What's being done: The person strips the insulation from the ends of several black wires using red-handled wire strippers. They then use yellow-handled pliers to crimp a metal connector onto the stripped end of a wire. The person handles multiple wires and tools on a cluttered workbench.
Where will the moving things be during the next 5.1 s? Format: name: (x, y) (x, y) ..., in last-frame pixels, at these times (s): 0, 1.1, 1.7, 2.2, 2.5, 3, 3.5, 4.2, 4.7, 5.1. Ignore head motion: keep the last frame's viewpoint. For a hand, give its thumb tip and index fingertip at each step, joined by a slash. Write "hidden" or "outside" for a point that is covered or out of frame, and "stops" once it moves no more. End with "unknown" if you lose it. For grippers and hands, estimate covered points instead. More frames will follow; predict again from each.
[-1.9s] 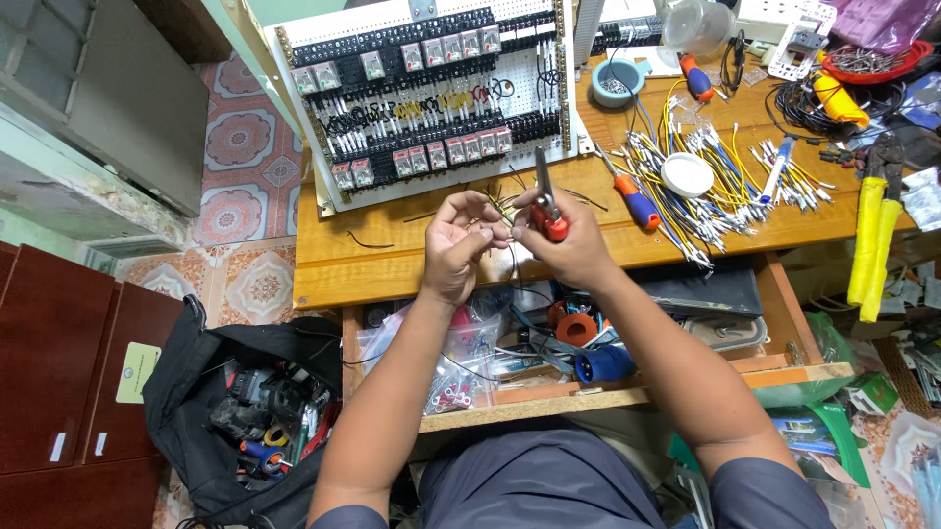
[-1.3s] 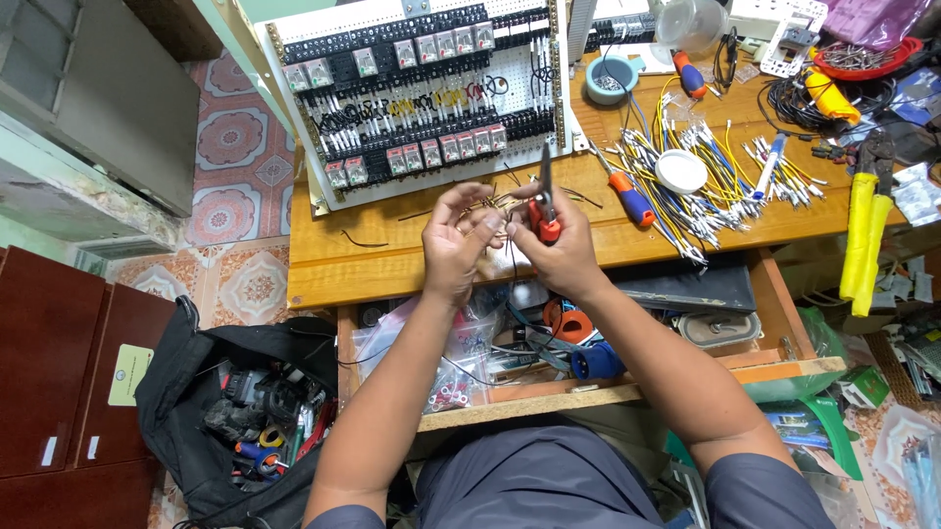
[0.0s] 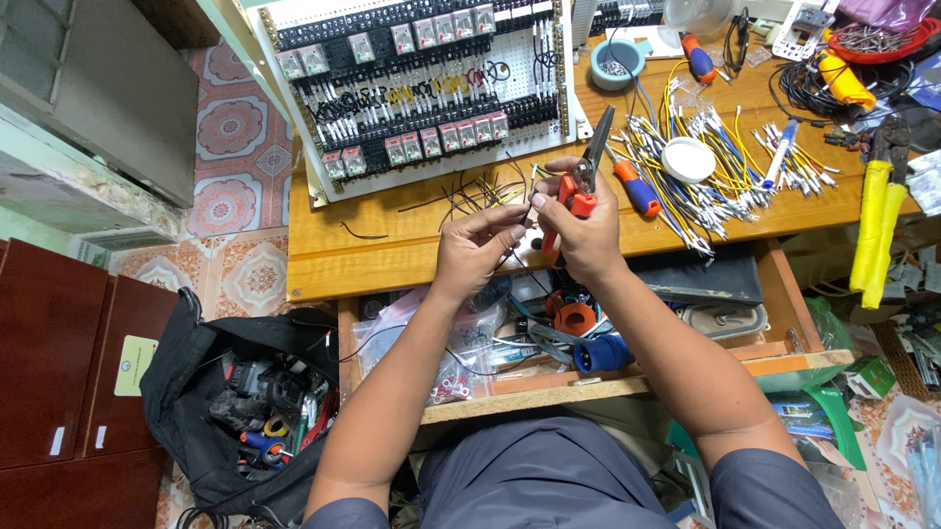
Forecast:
red-handled wire strippers: (582, 182) (596, 169) (564, 256) (566, 253) (567, 253) (573, 165) (618, 161) (548, 212) stops
long black wire: (515, 259) (508, 269) (506, 274) (507, 276) (504, 272) (507, 282) (495, 278) (514, 254) stops
short black wire piece: (528, 203) (509, 189) (505, 185) (512, 186) (509, 182) (525, 194) (495, 201) (499, 204) (516, 208) (522, 205)
left hand: (527, 225)/(520, 201) (513, 221)/(512, 218) (511, 217)/(511, 215) (516, 221)/(517, 219) (511, 220)/(512, 220) (521, 228)/(520, 223) (504, 215)/(502, 217) (487, 219)/(484, 191) (508, 214)/(506, 205) (515, 219)/(516, 211)
right hand: (535, 195)/(551, 165) (559, 199)/(560, 171) (560, 277)/(562, 264) (567, 273)/(559, 251) (586, 264)/(571, 251) (531, 188)/(538, 167) (568, 165)/(588, 150) (507, 233)/(513, 191) (514, 233)/(524, 184) (512, 239)/(526, 176)

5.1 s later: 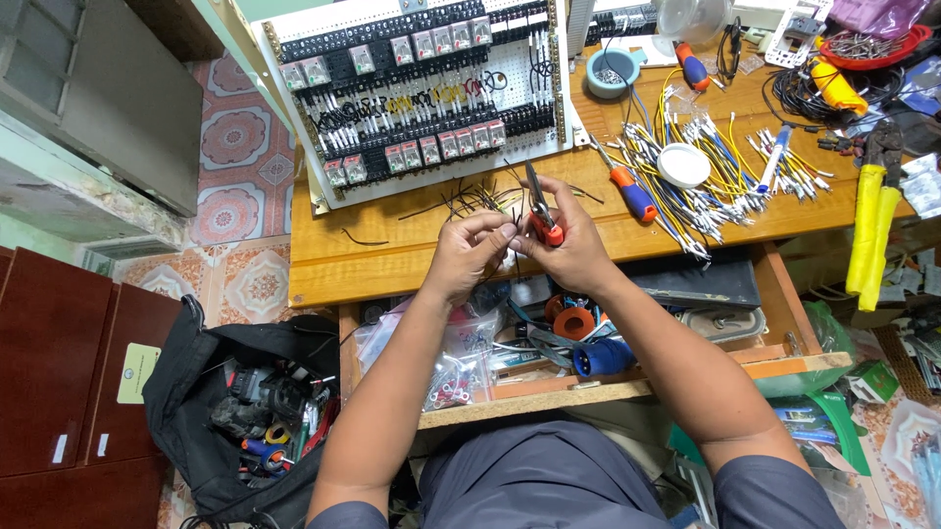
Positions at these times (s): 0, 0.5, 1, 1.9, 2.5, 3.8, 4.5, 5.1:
red-handled wire strippers: (544, 217) (565, 205) (567, 207) (610, 181) (636, 172) (530, 252) (536, 246) (549, 238)
long black wire: (512, 262) (509, 275) (507, 281) (516, 279) (515, 289) (472, 271) (468, 270) (471, 261)
short black wire piece: (520, 210) (521, 211) (523, 214) (548, 218) (560, 217) (468, 185) (494, 176) (487, 172)
left hand: (513, 224)/(514, 216) (519, 232)/(523, 228) (523, 240)/(527, 235) (530, 244)/(534, 236) (541, 249)/(546, 242) (476, 208)/(480, 201) stops
right hand: (511, 244)/(524, 182) (521, 224)/(531, 174) (522, 232)/(525, 183) (564, 193)/(588, 162) (583, 178)/(614, 148) (527, 272)/(521, 255) (532, 263)/(529, 246) (554, 253)/(538, 235)

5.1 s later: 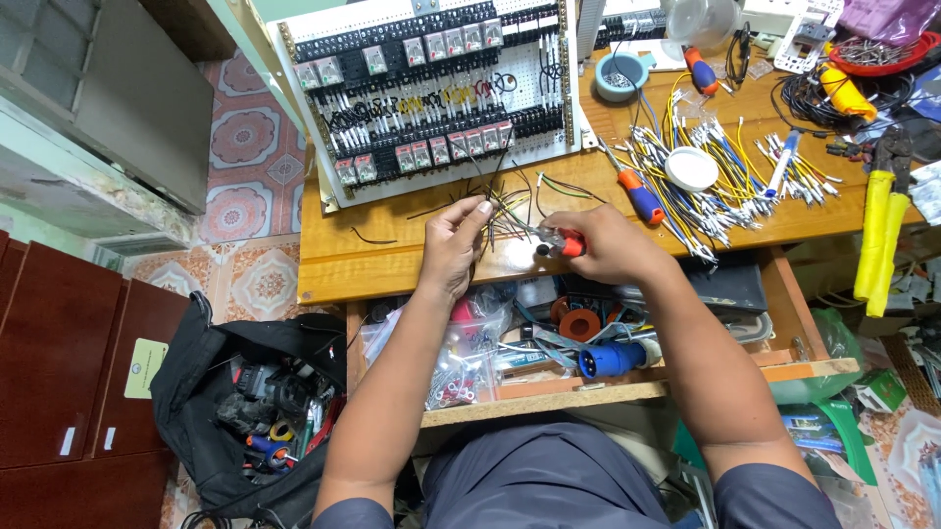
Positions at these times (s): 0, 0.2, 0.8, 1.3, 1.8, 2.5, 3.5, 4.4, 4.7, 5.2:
red-handled wire strippers: (557, 240) (590, 194) (636, 176) (545, 234) (538, 249) (544, 250) (599, 204) (584, 219) (576, 224) (576, 232)
long black wire: (479, 262) (480, 268) (482, 268) (509, 268) (511, 272) stops
short black wire piece: (497, 173) (499, 209) (500, 212) (510, 223) hidden hidden (535, 220) stops
left hand: (492, 205)/(494, 197) (508, 214)/(505, 206) (506, 221)/(494, 208) (527, 233)/(522, 210) (521, 232)/(523, 197) (498, 219)/(520, 196) (534, 234)/(532, 225) (534, 235)/(533, 227) stops
right hand: (562, 255)/(546, 236) (552, 213)/(550, 189) (587, 177)/(603, 159) (511, 232)/(510, 216) (503, 252)/(503, 230) (506, 255)/(508, 230) (546, 208)/(561, 180) (537, 214)/(552, 186) (541, 211)/(549, 191) (539, 214)/(545, 200)

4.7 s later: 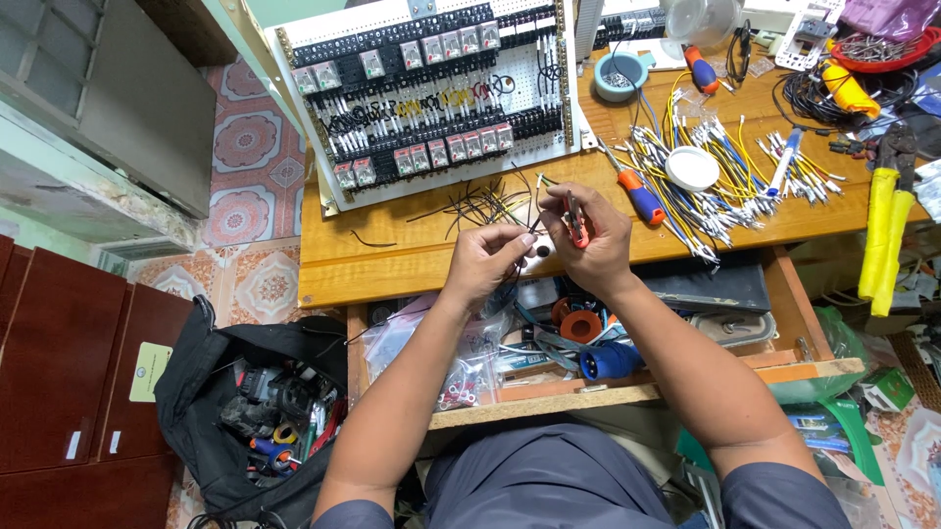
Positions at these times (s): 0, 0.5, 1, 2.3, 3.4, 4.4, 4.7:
red-handled wire strippers: (576, 223) (575, 232) (573, 234) (572, 221) (610, 187) (562, 261) (562, 263)
short black wire piece: (534, 222) (533, 222) (533, 219) (532, 214) (523, 198) (491, 185) (510, 186)
left hand: (532, 236)/(532, 228) (531, 239)/(532, 234) (531, 238)/(531, 229) (533, 235)/(534, 230) (525, 228)/(526, 223) (498, 212)/(504, 208) (512, 222)/(515, 217)
right hand: (540, 211)/(548, 190) (538, 214)/(545, 199) (538, 216)/(542, 203) (538, 226)/(538, 200) (571, 199)/(574, 170) (554, 281)/(555, 265) (554, 282)/(557, 266)

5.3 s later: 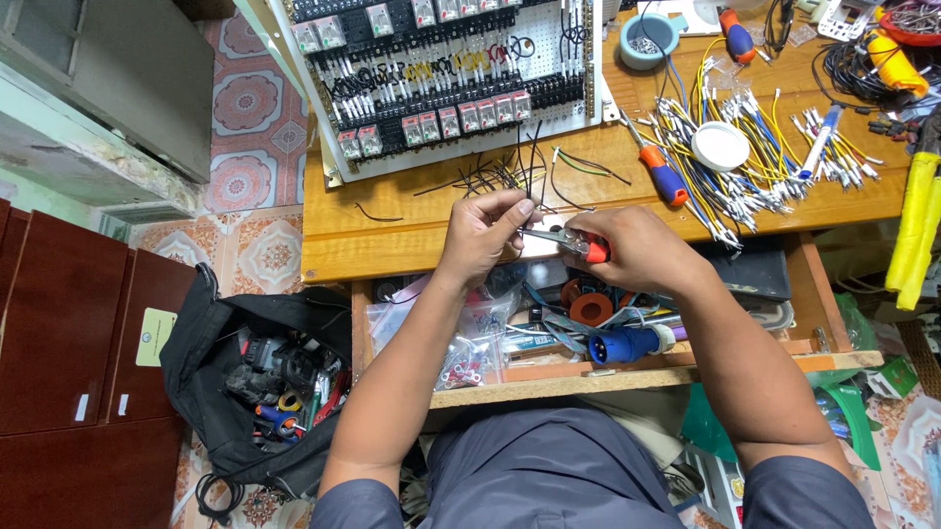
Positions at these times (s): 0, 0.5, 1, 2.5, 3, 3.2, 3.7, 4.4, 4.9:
red-handled wire strippers: (579, 244) (581, 240) (607, 207) (611, 210) (588, 220) (583, 223) (616, 208) (604, 211) (616, 210)
long black wire: (518, 253) (517, 251) (511, 250) (558, 248) (545, 258) (544, 261) (546, 262) (550, 267) (537, 268)
short black wire piece: (529, 165) (535, 164) (523, 187) (535, 201) (541, 206) (540, 209) (566, 219) stops
left hand: (531, 205)/(534, 198) (532, 198)/(535, 193) (522, 199)/(524, 192) (527, 202)/(534, 186) (524, 213)/(535, 182) (528, 212)/(533, 179) (561, 226)/(563, 213) (566, 229)/(570, 227) (558, 233)/(564, 225)
right hand: (572, 262)/(575, 243) (586, 254)/(573, 232) (578, 220)/(578, 191) (564, 224)/(570, 197) (543, 238)/(549, 194) (543, 240)/(546, 197) (569, 218)/(587, 186) (562, 223)/(570, 188) (568, 209)/(584, 173)

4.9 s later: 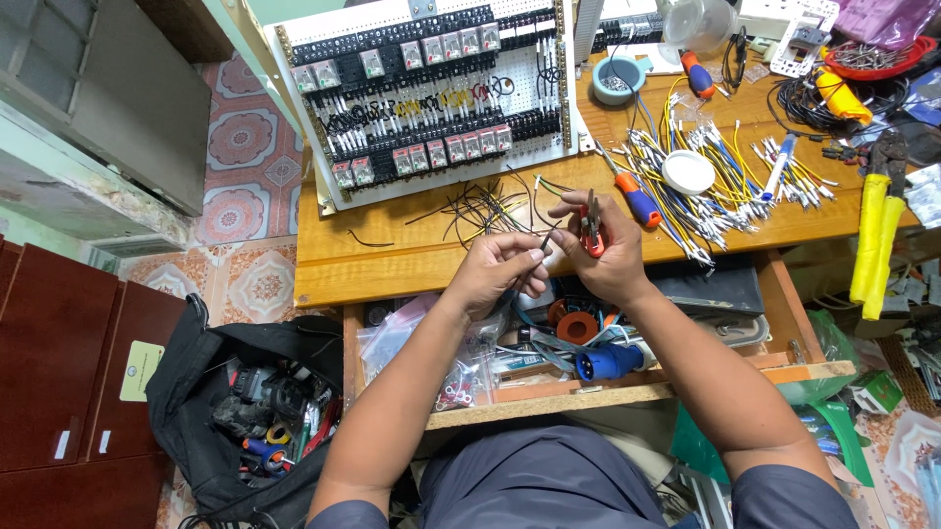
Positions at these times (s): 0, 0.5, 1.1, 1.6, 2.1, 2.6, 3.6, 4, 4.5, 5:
red-handled wire strippers: (591, 229) (590, 226) (592, 224) (587, 232) (581, 238) (578, 244) (604, 217) (627, 208) (553, 256) (549, 272)
long black wire: (520, 287) (518, 288) (516, 288) (516, 289) (518, 288) (523, 290) (520, 286) (516, 288) (478, 265) (482, 267)
short black wire piece: (547, 238) (546, 238) (545, 237) (543, 239) (542, 240) (544, 245) (555, 238) (563, 232) (487, 180) (490, 179)
left hand: (540, 253)/(545, 245) (540, 251)/(546, 242) (539, 252)/(543, 243) (541, 249)/(545, 240) (541, 246)/(543, 239) (543, 254)/(544, 245) (543, 260)/(547, 251) (541, 265)/(546, 262) (488, 208)/(491, 207) (492, 213)/(495, 212)
right hand: (547, 229)/(560, 196) (550, 228)/(562, 195) (556, 224)/(559, 193) (549, 229)/(555, 199) (545, 234)/(550, 207) (543, 239)/(544, 214) (568, 217)/(573, 195) (585, 203)/(595, 186) (536, 275)/(530, 257) (538, 292)/(539, 281)

